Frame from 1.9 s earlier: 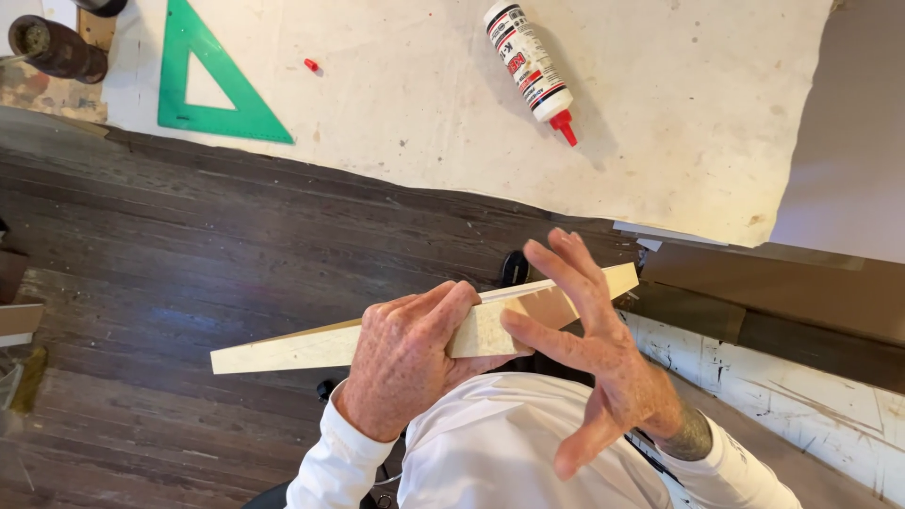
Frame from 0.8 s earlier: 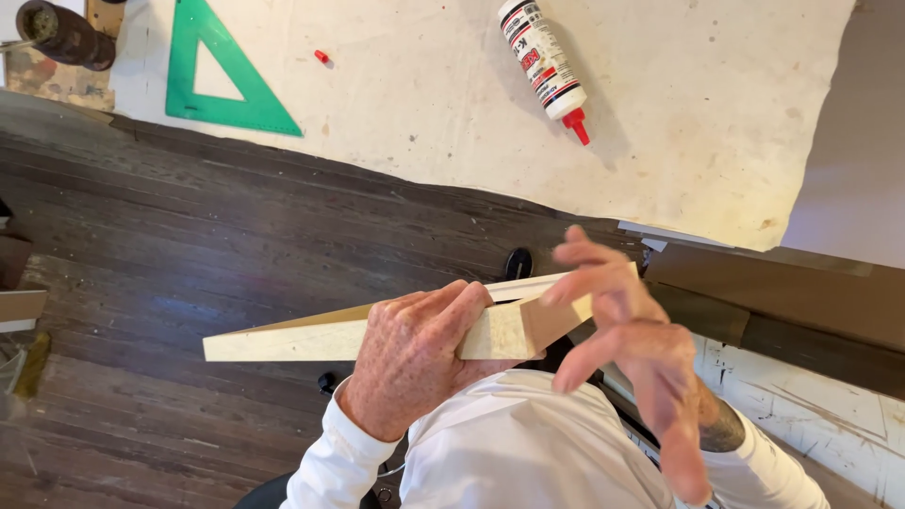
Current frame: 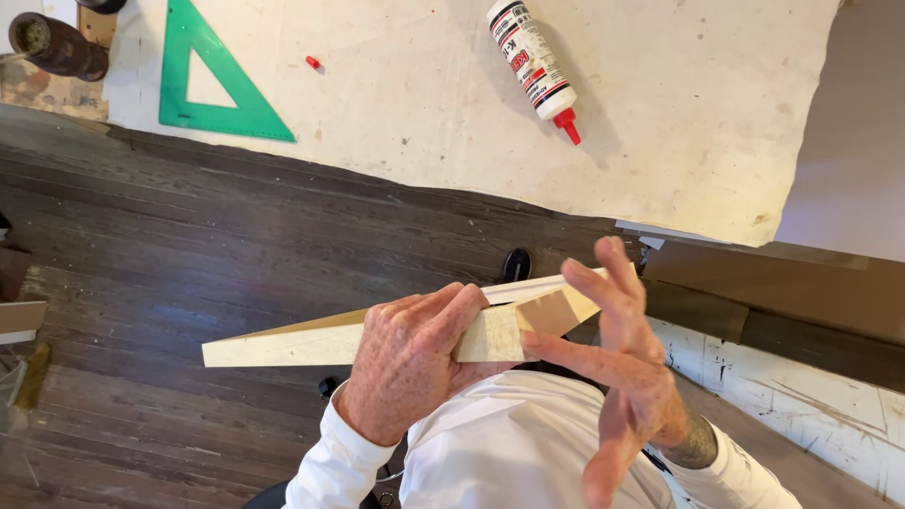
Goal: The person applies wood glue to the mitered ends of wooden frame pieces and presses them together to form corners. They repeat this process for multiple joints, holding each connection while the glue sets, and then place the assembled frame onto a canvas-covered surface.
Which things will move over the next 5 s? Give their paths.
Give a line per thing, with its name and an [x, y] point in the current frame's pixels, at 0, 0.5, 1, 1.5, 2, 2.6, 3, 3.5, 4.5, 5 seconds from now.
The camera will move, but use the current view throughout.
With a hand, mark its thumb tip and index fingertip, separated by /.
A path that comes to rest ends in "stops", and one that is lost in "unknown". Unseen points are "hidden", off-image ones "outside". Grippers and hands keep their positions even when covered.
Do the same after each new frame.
light wooden frame: [477, 335] [477, 340] [480, 333] [480, 341] [484, 352] [451, 335] [326, 360] [412, 371] [510, 409] [506, 406]
left hand: [520, 361]/[465, 325] [525, 359]/[466, 333] [529, 351]/[465, 325] [527, 363]/[465, 330] [536, 372]/[477, 341] [389, 371]/[356, 328] [87, 352]/[104, 375] [272, 352]/[227, 303] [521, 407]/[510, 344] [516, 449]/[499, 345]
right hand: [602, 499]/[530, 341] [624, 482]/[511, 359] [614, 504]/[539, 327] outside/[535, 337] [624, 492]/[516, 354] [751, 353]/[805, 243] [571, 418]/[630, 257] [499, 435]/[599, 303] [546, 441]/[639, 342] [543, 427]/[557, 369]

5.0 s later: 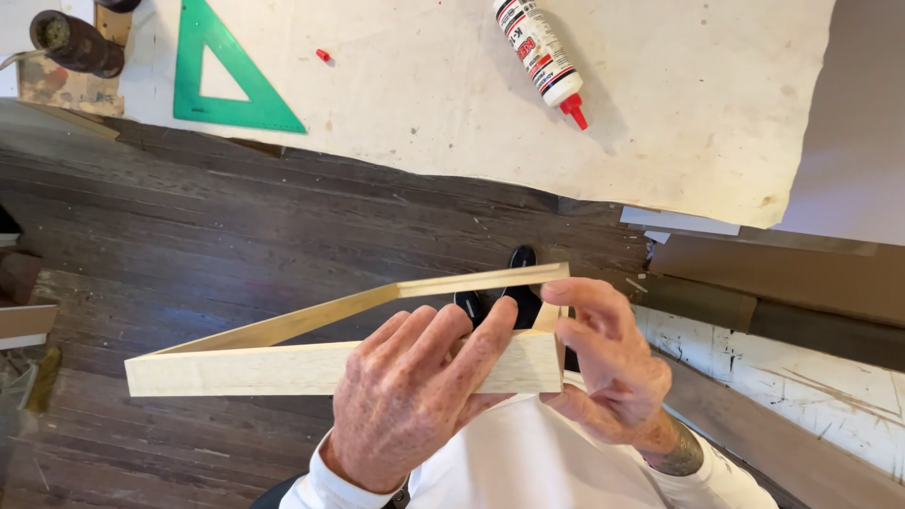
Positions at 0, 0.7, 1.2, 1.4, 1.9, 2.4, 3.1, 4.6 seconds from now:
light wooden frame: [516, 362] [521, 357] [515, 351] [515, 349] [500, 334] [499, 336] [502, 325] [500, 340]
left hand: [528, 397]/[508, 302] [528, 393]/[519, 290] [520, 388]/[514, 285] [519, 385]/[513, 284] [507, 372]/[501, 271] [511, 370]/[507, 273] [512, 356]/[505, 263] [507, 375]/[501, 276]
right hand: [553, 386]/[566, 324] [632, 471]/[590, 337] [638, 495]/[563, 337] [710, 463]/[573, 325] [673, 470]/[537, 301] [714, 455]/[531, 319] [666, 488]/[561, 346] [691, 494]/[571, 373]

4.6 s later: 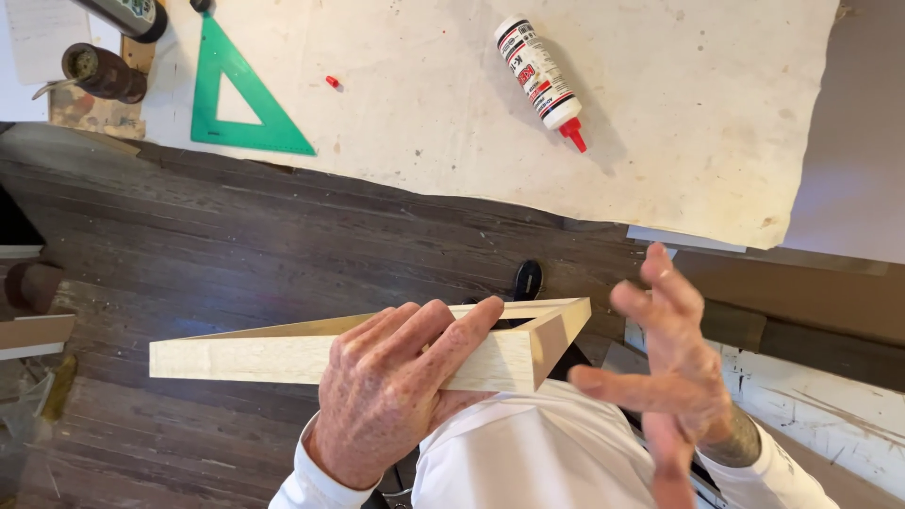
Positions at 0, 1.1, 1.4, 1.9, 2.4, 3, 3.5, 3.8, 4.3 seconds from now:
light wooden frame: [492, 362] [375, 363] [414, 354] [519, 352] [470, 346] [494, 310] [522, 309] [535, 306] [540, 298]
white glue bottle with red nozzle: [539, 75] [539, 75] [539, 75] [539, 75] [534, 79] [633, 141] [644, 181] [692, 175] [718, 187]
left hand: [497, 397]/[495, 300] [100, 355]/[97, 318] [173, 340]/[201, 311] [434, 379]/[420, 290] [482, 380]/[451, 343] [534, 328]/[478, 305] [567, 328]/[500, 304] [575, 329]/[507, 296] [581, 322]/[508, 287]
right hand: outside/[562, 395] [607, 363]/[711, 216] [599, 403]/[670, 256] [517, 390]/[582, 262] [515, 93]/[572, 23] [660, 150]/[634, 30] [723, 136]/[673, 80] [782, 135]/[726, 42] [823, 111]/[760, 15]

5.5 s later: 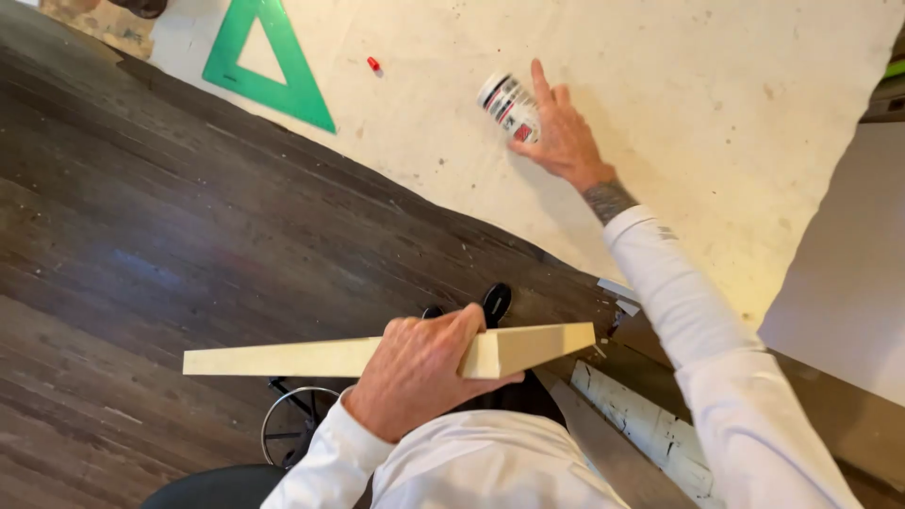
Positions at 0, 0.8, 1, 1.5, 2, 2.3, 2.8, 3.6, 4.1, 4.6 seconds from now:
light wooden frame: [484, 353] [493, 361] [502, 365] [509, 373] [515, 383] [518, 379] [521, 388] [527, 397] [531, 394] [533, 402]
white glue bottle with red nozzle: [526, 122] [544, 133] stops
left hand: [522, 377]/[466, 350] [540, 370]/[476, 349] [542, 367]/[487, 354] [539, 387]/[495, 359] [541, 390]/[508, 362] [548, 394]/[502, 364] [546, 400]/[505, 369] [574, 427]/[514, 377] [564, 410]/[517, 377] [582, 415]/[516, 389]
right hand: [511, 142]/[541, 62] [524, 458]/[519, 324] [518, 493]/[528, 339] outside/[573, 425] outside/[545, 413] outside/[573, 416] outside/[557, 394] outside/[553, 444] outside/[566, 405] outside/[566, 412]

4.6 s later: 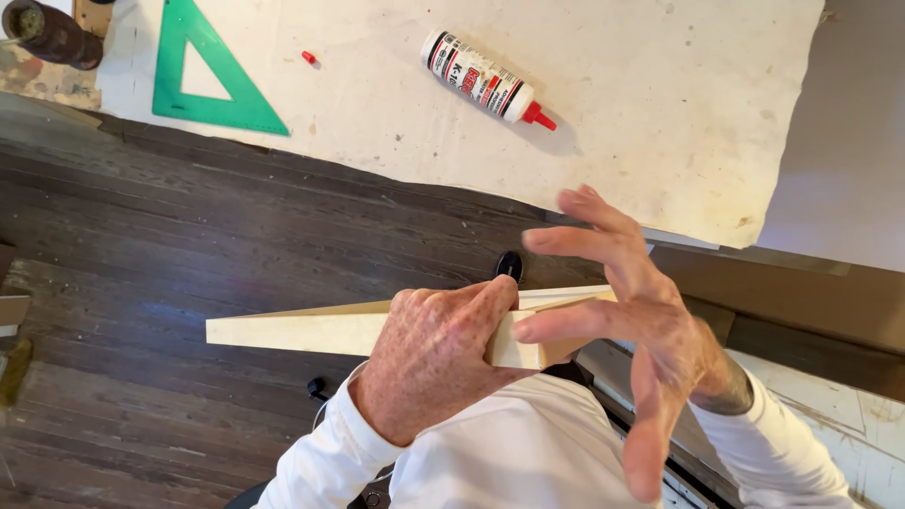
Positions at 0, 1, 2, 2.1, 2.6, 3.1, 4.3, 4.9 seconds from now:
left hand: [558, 343]/[486, 332] [554, 352]/[492, 329] [551, 349]/[488, 325] [560, 364]/[490, 323] [534, 347]/[482, 317] stops
right hand: [656, 488]/[524, 339] [638, 508]/[543, 341] [640, 484]/[527, 349] [653, 488]/[529, 374] [622, 494]/[536, 331] [612, 504]/[533, 332] [701, 489]/[565, 373] outside/[537, 354]

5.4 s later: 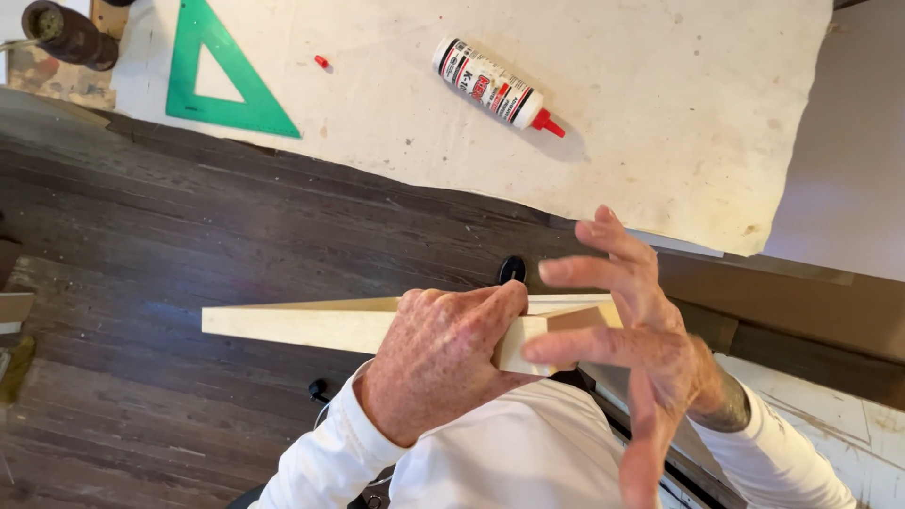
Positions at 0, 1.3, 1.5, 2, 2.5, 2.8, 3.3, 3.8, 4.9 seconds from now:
light wooden frame: [511, 346] [392, 309] [607, 102] [730, 88] [722, 100] [698, 113] [655, 158] [638, 166] [638, 166]
right hand: [651, 505]/[528, 358] [874, 94]/outside [811, 239]/outside [796, 209]/outside [780, 206]/[831, 143] [769, 191]/[807, 131] unknown

